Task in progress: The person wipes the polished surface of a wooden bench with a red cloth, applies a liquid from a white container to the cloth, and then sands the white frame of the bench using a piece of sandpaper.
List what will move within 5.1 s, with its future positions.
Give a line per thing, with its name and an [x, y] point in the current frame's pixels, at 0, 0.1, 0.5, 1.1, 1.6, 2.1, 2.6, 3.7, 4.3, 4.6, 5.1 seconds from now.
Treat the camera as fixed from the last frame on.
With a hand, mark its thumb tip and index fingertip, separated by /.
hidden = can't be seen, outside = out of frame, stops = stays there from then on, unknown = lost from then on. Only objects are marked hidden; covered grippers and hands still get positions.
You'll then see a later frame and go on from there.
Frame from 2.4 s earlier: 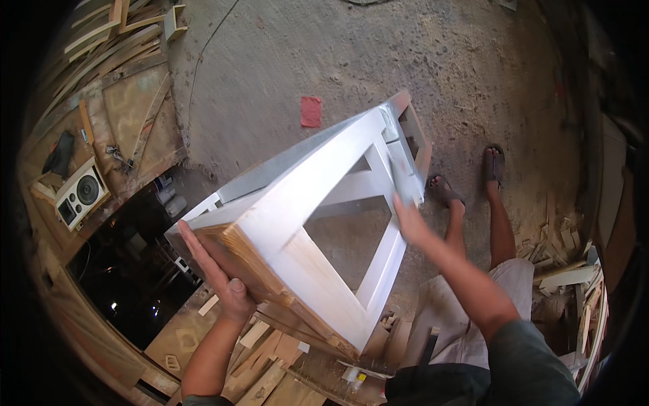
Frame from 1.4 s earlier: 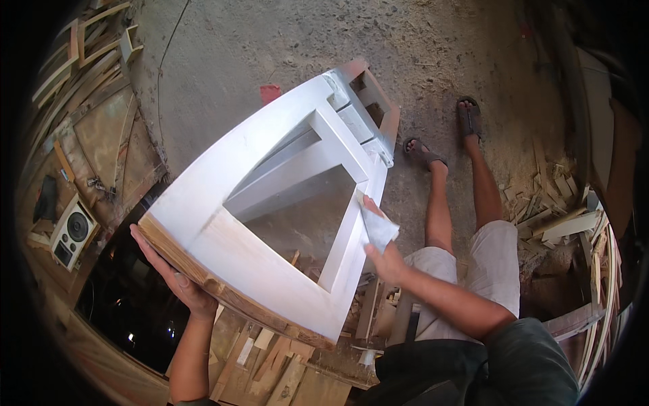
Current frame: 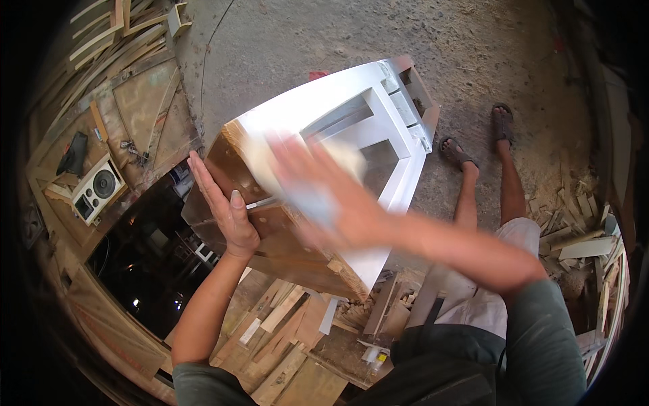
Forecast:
folded sheet of sandpaper: [302, 183] [369, 270] [277, 76] [409, 131] [427, 174] [421, 198] [436, 166] [429, 80] [315, 114] [337, 69] [362, 73]
left hand: [239, 194]/[198, 154] [239, 192]/[197, 153] [237, 200]/[194, 159] [241, 198]/[195, 156] [244, 199]/[197, 158] [253, 196]/[203, 155] [258, 205]/[207, 162] [264, 211]/[214, 169] [268, 222]/[220, 180] [275, 231]/[227, 186] [284, 240]/[226, 193]
right hand: [304, 244]/[282, 173] [350, 304]/[336, 258] [282, 93]/[279, 57] [392, 115]/[402, 114] [417, 179]/[422, 159] [426, 224]/[387, 208] [433, 196]/[400, 177] [414, 106]/[408, 76] [306, 121]/[313, 103] [327, 85]/[336, 82] [352, 78]/[355, 75]

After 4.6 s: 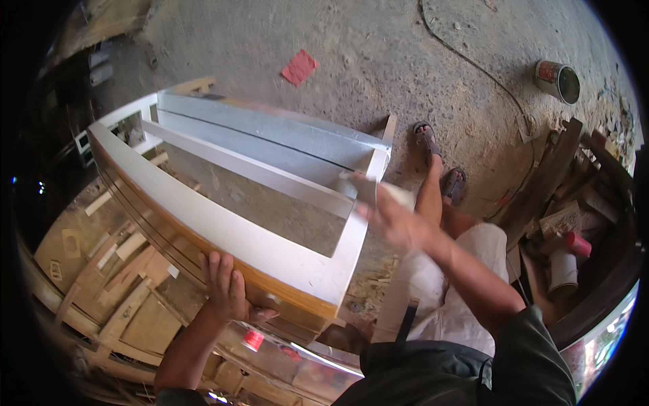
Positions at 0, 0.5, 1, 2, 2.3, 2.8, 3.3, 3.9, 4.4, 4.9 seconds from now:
folded sheet of sandpaper: [373, 192] [383, 201] [389, 149] [374, 226] [381, 236] [370, 174] [372, 168] [387, 169] [387, 174] [376, 210]
left hand: [271, 315]/[232, 272] [281, 324]/[243, 293] [279, 321]/[249, 296] [284, 316]/[262, 290] [298, 319]/[310, 315] [271, 300]/[212, 263] unknown
right hand: [363, 216]/[358, 185] [376, 206]/[370, 176] [382, 169]/[378, 153] [387, 241]/[356, 227] [377, 226]/[361, 231] [371, 203]/[374, 199] [368, 182]/[381, 180] [380, 198]/[380, 193] [380, 217]/[377, 208] [391, 240]/[371, 246]

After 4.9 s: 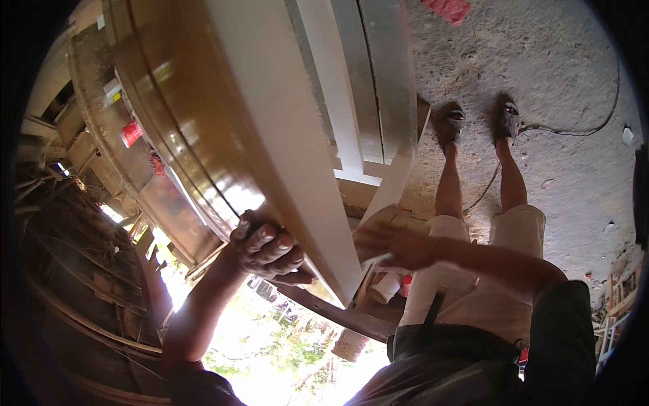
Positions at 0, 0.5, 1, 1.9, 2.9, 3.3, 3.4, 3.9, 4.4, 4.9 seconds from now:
folded sheet of sandpaper: [385, 228] [332, 238] [361, 292] [352, 301] [311, 191] hidden [252, 55] [246, 12] outside outside
left hand: [311, 277]/[307, 248] [253, 230]/[198, 176] [253, 228]/[197, 171] [256, 220]/[197, 172] [252, 191]/[182, 129] unknown
right hand: [379, 259]/[361, 240] [287, 264]/[281, 201] [328, 289]/[323, 267] [324, 300]/[316, 267] [267, 193]/[273, 106] unknown

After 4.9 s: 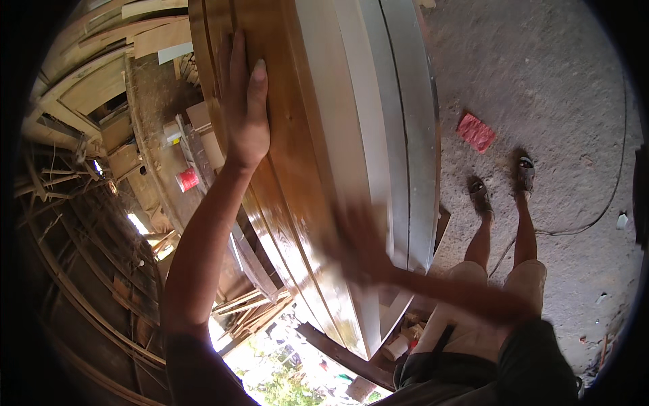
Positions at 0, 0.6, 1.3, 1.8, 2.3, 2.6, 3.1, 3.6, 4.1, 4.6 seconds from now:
folded sheet of sandpaper: [353, 244] [364, 311] [332, 125] [363, 225] [355, 149] hidden hidden hidden outside outside
left hand: [260, 67]/[241, 34] [267, 62]/[246, 29] [264, 72]/[238, 37] [267, 68]/[239, 30] [273, 81]/[245, 43] [284, 81]/[257, 39] [284, 92]/[256, 47] unknown
right hand: [315, 244]/[312, 201] [336, 297]/[335, 262] [305, 156]/[308, 98] [329, 233]/[316, 194] [310, 172]/[330, 95] unknown

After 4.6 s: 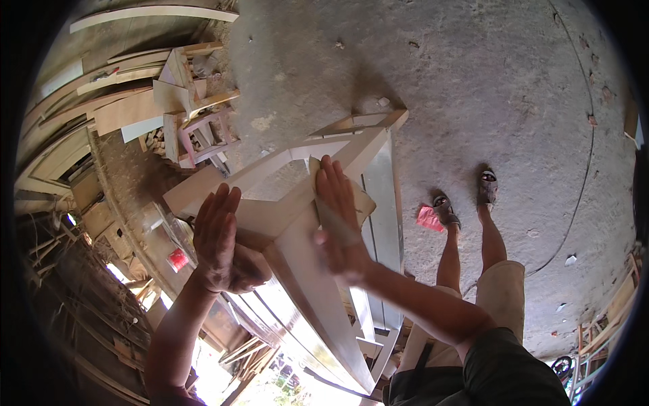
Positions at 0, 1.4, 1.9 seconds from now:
folded sheet of sandpaper: [343, 201] [478, 94] [450, 71]
left hand: [259, 282]/[231, 207] [283, 285]/[272, 226] [259, 265]/[254, 225]
right hand: [331, 199]/[343, 150] [475, 98]/[472, 81] [444, 83]/[415, 75]

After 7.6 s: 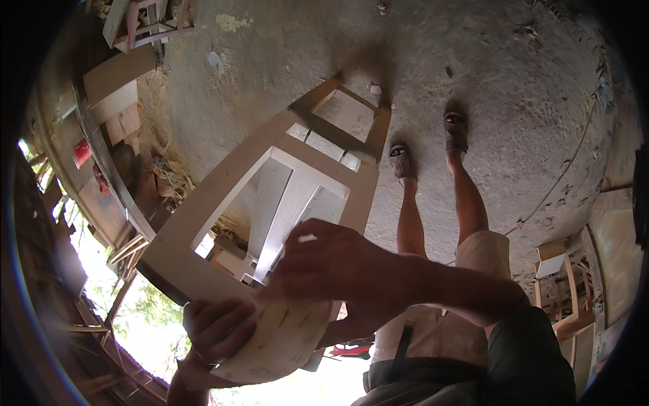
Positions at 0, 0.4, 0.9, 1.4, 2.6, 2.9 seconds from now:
folded sheet of sandpaper: [279, 340] [261, 364] [375, 185] [368, 166] [338, 171] [281, 129]
left hand: [255, 333]/[251, 325] [252, 330]/[246, 326] [270, 356]/[247, 317] [272, 365]/[250, 323] [280, 362]/[255, 313] [274, 351]/[256, 309]
right hand: [310, 346]/[256, 288] [325, 382]/[287, 344] [355, 189]/[356, 172] [361, 170]/[365, 165] [332, 187]/[319, 161] [268, 142]/[259, 123]

